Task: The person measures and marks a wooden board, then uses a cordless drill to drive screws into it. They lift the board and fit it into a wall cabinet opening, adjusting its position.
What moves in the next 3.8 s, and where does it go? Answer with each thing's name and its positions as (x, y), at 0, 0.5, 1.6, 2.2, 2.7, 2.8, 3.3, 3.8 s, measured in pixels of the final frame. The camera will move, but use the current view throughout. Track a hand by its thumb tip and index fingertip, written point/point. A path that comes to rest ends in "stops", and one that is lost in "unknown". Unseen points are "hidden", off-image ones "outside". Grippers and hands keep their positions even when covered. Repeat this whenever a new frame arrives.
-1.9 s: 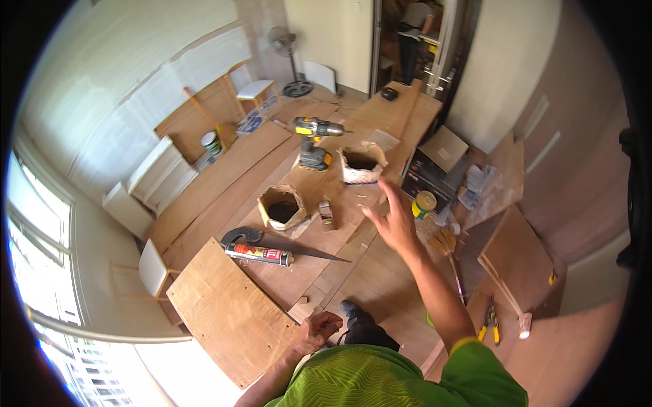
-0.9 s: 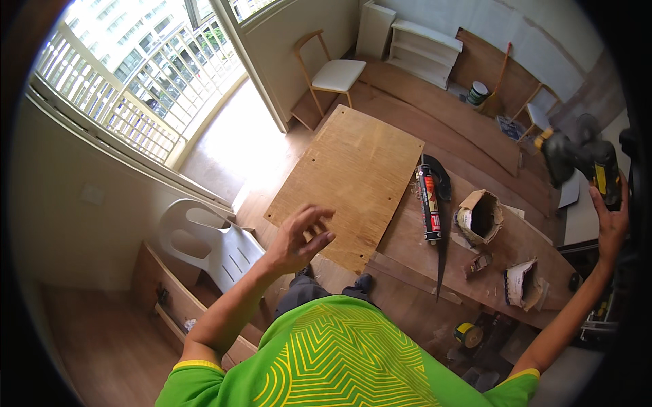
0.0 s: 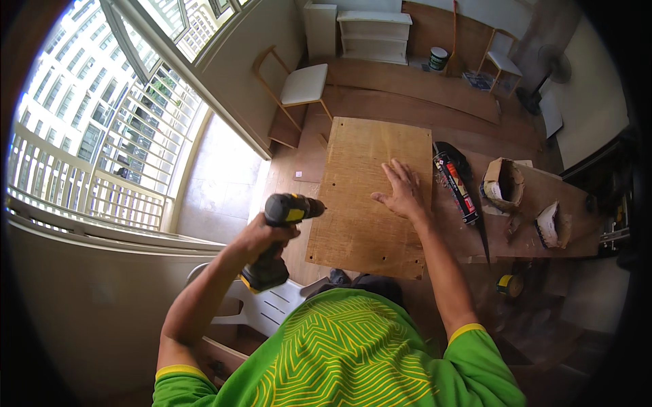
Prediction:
black and yellow cordless drill: (277, 232) (291, 183) (294, 183) (296, 178) (297, 189) (295, 188) (292, 181) (289, 181)
left hand: (298, 233)/(292, 233) (313, 185)/(305, 184) (305, 189)/(297, 188) (316, 183)/(309, 179) (307, 195)/(302, 190) (305, 197)/(300, 192) (300, 191)/(298, 188) (292, 193)/(295, 184)

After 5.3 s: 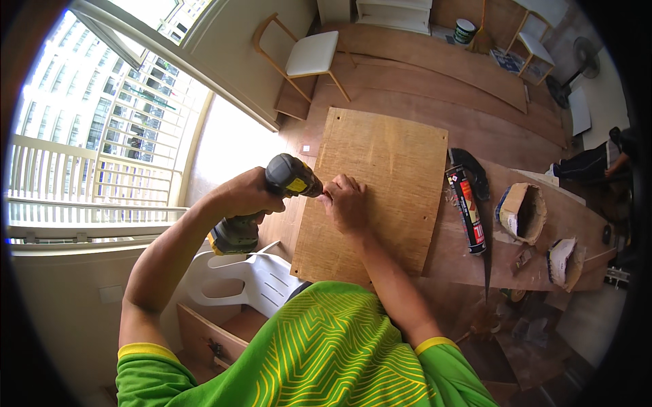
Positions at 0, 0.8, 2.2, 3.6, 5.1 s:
black and yellow cordless drill: (268, 198) (277, 213) (260, 204) (430, 107) (409, 115)
left hand: (279, 210)/(280, 198) (306, 209)/(297, 204) (282, 207)/(280, 196) (417, 121)/(417, 112) (407, 133)/(409, 120)
right hand: (319, 198)/(324, 192) (318, 197)/(324, 193) (338, 183)/(335, 181) (397, 197)/(398, 190) (387, 205)/(392, 194)

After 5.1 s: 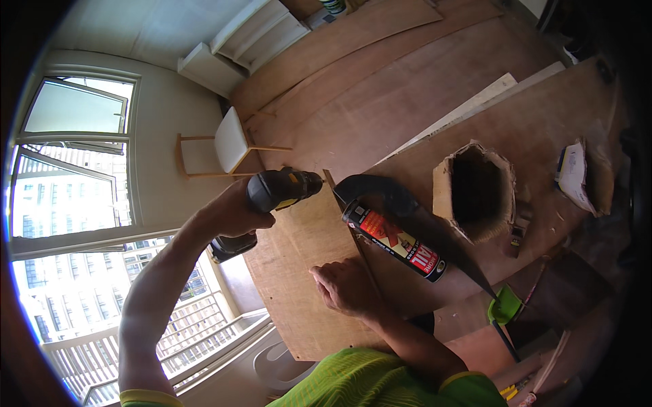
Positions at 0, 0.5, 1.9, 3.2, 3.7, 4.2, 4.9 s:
black and yellow cordless drill: (265, 203) (263, 204) (267, 200) (260, 182) (183, 257) (240, 302) (259, 305)
left hand: (270, 227)/(274, 202) (266, 223)/(270, 185) (270, 219)/(270, 191) (263, 206)/(266, 170) (195, 268)/(187, 246) (242, 312)/(242, 301) (255, 322)/(261, 306)
right hand: (319, 282)/(313, 271) (320, 284)/(315, 272) (320, 280)/(316, 271) (319, 284)/(314, 272) (327, 279)/(320, 271) (340, 281)/(327, 268) (346, 289)/(329, 275)

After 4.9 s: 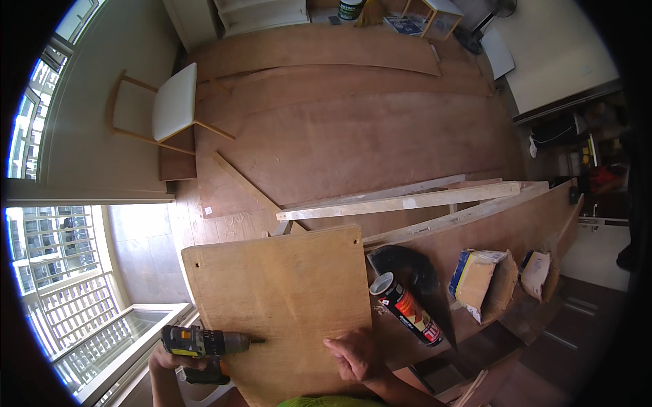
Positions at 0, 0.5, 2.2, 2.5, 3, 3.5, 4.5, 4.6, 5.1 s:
black and yellow cordless drill: (201, 349) (197, 350) outside outside outside outside outside stops
left hand: (199, 370)/(204, 350) (196, 369)/(199, 352) outside outside outside outside outside outside outside
right hand: (335, 351)/(325, 340) (334, 355)/(323, 347) (335, 297)/(320, 284) (332, 291)/(318, 280) (325, 297)/(313, 283) (278, 355)/(270, 347) (261, 396)/(250, 389) stops

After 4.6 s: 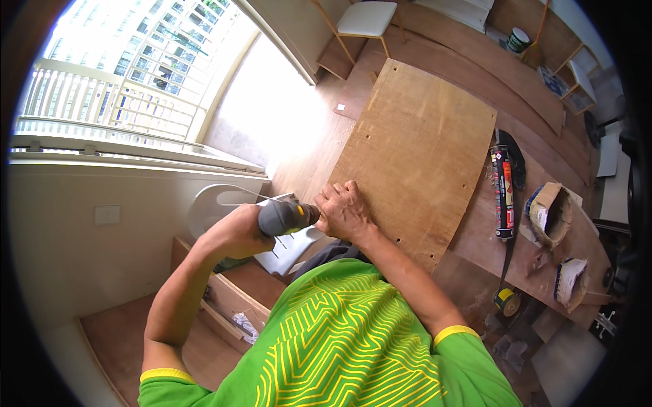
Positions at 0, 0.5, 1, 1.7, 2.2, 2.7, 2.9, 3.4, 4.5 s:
black and yellow cordless drill: (269, 226) (267, 225) (270, 225) (253, 228) (246, 233) (253, 233) (266, 214) (349, 78) (382, 45)
left hand: (267, 245)/(273, 229) (281, 246)/(278, 229) (270, 245)/(268, 229) (263, 243)/(260, 224) (269, 220)/(267, 200) (269, 237)/(270, 214) (282, 221)/(281, 204) (368, 85)/(365, 79) (381, 57)/(387, 52)
right hand: (322, 218)/(322, 203) (320, 218)/(322, 205) (317, 222)/(317, 206) (311, 217)/(313, 214) (321, 207)/(325, 206) (370, 174)/(370, 170) (444, 145)/(445, 142) (469, 138)/(474, 129) (466, 137)/(471, 128)

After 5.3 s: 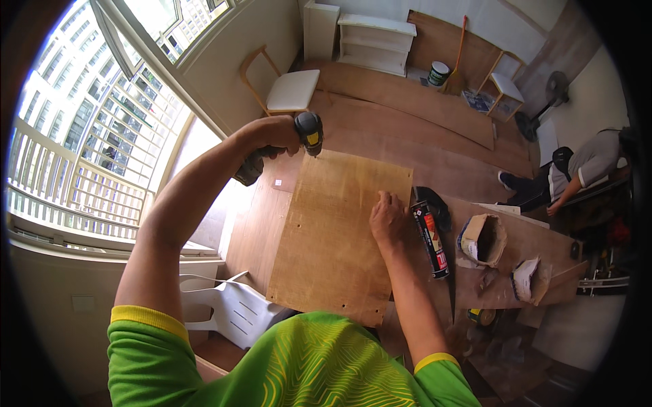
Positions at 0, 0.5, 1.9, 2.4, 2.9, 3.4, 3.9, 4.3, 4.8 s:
black and yellow cordless drill: (288, 142) (288, 144) (291, 306) (297, 308) (322, 308) (320, 306) (321, 305) (322, 307) (314, 306)
left hand: (291, 152)/(292, 148) (291, 156)/(290, 153) (295, 321)/(302, 303) (299, 322)/(305, 303) (309, 323)/(312, 309) (314, 320)/(311, 310) (313, 319)/(313, 306) (314, 323)/(312, 312) (309, 323)/(306, 309)
right hand: (376, 202)/(380, 192) (313, 163)/(321, 153) (377, 304)/(368, 308) (372, 300)/(364, 308) (368, 297)/(358, 304) (365, 293)/(357, 303) (365, 305)/(377, 300) (327, 299)/(340, 293) (333, 296)/(339, 297)

